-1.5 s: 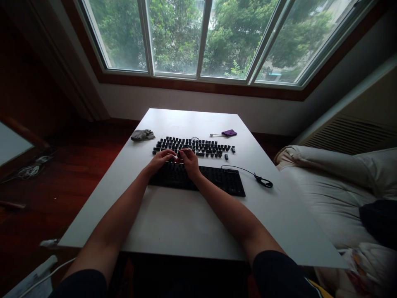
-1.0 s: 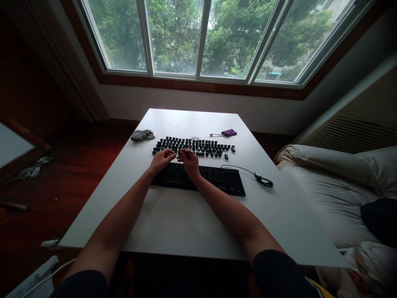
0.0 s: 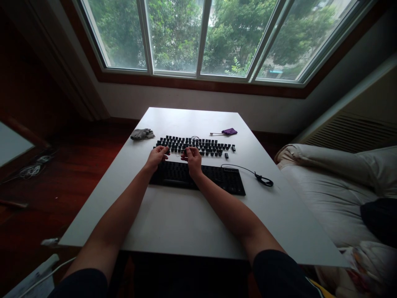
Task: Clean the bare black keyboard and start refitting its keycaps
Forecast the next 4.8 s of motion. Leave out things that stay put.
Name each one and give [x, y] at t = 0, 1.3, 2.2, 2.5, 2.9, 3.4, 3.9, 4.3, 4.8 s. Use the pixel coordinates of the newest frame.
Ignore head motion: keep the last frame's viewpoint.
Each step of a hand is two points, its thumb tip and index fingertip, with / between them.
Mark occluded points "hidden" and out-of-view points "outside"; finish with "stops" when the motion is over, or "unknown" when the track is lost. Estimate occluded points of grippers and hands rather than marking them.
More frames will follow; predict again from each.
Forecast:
wire keycap puller: [187, 152] [185, 154] [185, 154] [185, 153] [186, 153] [186, 153] [185, 154] [193, 151] [198, 156]
left hand: [169, 148]/[166, 152] [169, 151]/[169, 150] [166, 152]/[168, 151] [161, 151]/[164, 148] [159, 151]/[162, 151] [161, 152]/[162, 151] [163, 153]/[164, 154] [180, 179]/[181, 178] [182, 185]/[185, 182]
right hand: [188, 149]/[188, 150] [185, 151]/[185, 153] [185, 151]/[185, 153] [185, 151]/[185, 153] [185, 151]/[185, 154] [185, 151]/[185, 154] [184, 153]/[184, 153] [192, 149]/[191, 149] [198, 155]/[196, 155]

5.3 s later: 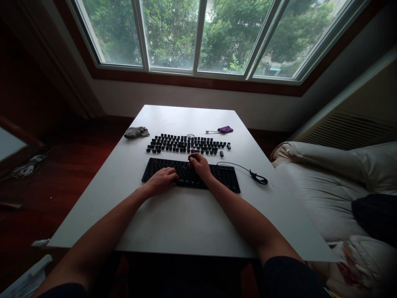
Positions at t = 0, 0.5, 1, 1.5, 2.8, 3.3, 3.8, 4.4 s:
wire keycap puller: [190, 159] [191, 159] [191, 159] [193, 158] [181, 163] [180, 166] stops
left hand: [176, 183]/[177, 180] [177, 182]/[179, 180] [177, 182]/[179, 180] [177, 183]/[178, 180] [169, 183]/[168, 178] stops
right hand: [191, 158]/[189, 158] [192, 158]/[190, 159] [192, 158]/[191, 158] [193, 157]/[192, 158] [180, 167]/[179, 164] [178, 168]/[178, 165] [180, 164]/[179, 169] [177, 164]/[177, 170]

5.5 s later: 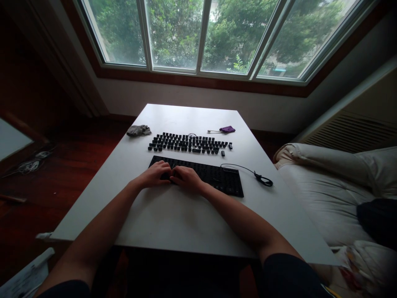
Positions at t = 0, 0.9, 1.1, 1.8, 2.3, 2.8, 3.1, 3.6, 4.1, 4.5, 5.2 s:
wire keycap puller: [176, 171] [180, 166] [181, 165] [186, 166] [192, 162] [191, 163] [190, 162] [190, 161] [191, 161] [191, 161] [202, 154]
black spacebar keycap: hidden hidden [174, 176] [174, 171] [170, 162] [173, 152] stops
left hand: [170, 182]/[170, 177] [171, 179]/[171, 176] [172, 179]/[173, 177] [169, 173]/[170, 171] [167, 165]/[167, 162] [168, 152]/[171, 150] [169, 153]/[171, 150] [170, 152]/[172, 150] [167, 151]/[169, 149] [167, 151]/[169, 149] [186, 177]/[192, 167]
right hand: [171, 179]/[174, 176] [175, 172]/[177, 171] [178, 168]/[179, 168] [184, 165]/[185, 166] [191, 160]/[192, 162] [188, 161]/[190, 162] [187, 162]/[189, 163] [187, 162]/[189, 163] [187, 162]/[189, 163] [187, 162]/[188, 164] [200, 152]/[202, 150]

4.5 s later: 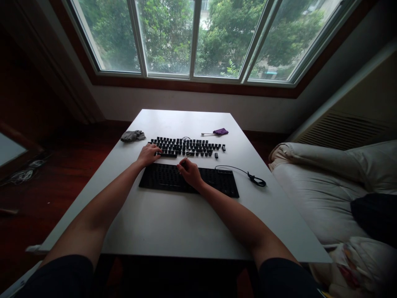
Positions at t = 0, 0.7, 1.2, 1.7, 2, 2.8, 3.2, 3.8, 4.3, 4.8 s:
black keyboard: [189, 180] [189, 179] [187, 177] [187, 171] stops
wire keycap puller: [182, 164] [193, 157] [191, 160] [184, 159] [188, 159] [190, 161] [192, 161] [190, 160] [185, 164] [183, 166]
left hand: [160, 155]/[162, 153] [179, 181]/[184, 170] [179, 181]/[182, 168] [178, 175]/[180, 164] [178, 175]/[180, 164] [180, 180]/[182, 174] stops
right hand: [178, 166]/[180, 167] [191, 156]/[193, 153] [193, 157]/[190, 157] [184, 163]/[184, 156] [188, 159]/[189, 158] [192, 159]/[190, 159] [196, 155]/[193, 158] [187, 160]/[186, 164] [183, 163]/[182, 169] [180, 170]/[181, 173]

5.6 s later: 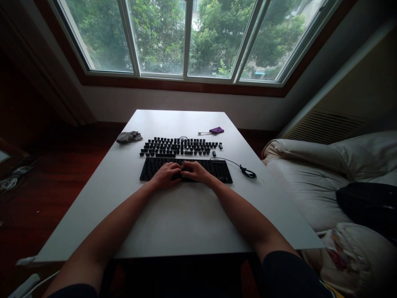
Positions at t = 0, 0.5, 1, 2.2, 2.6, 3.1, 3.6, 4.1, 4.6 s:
right hand: [181, 173]/[182, 172] [181, 171]/[182, 171] [181, 172]/[182, 172] [182, 175]/[181, 175] [184, 177]/[182, 178] [184, 175]/[182, 176] [184, 173]/[184, 173] [185, 174]/[183, 174] [187, 166]/[186, 167]

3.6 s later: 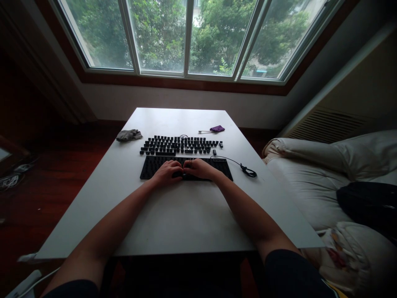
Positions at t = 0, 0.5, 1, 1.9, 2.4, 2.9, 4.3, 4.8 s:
wire keycap puller: [185, 166] [186, 166] [187, 160] [185, 160] [186, 158] [188, 157] [183, 163] [182, 163]
small black keycap: hidden hidden [186, 169] [180, 166] [178, 164] [177, 164] stops
left hand: [181, 178]/[184, 173] [181, 179]/[184, 174] [182, 180]/[182, 175] [179, 168]/[179, 163] [177, 167]/[178, 162] [177, 166]/[177, 161] stops
right hand: [184, 171]/[184, 172] [185, 172]/[183, 173] [187, 164]/[186, 166] [186, 156]/[186, 158] [182, 162]/[184, 160] [182, 162]/[184, 160] [181, 166]/[179, 163] [181, 166]/[179, 163]

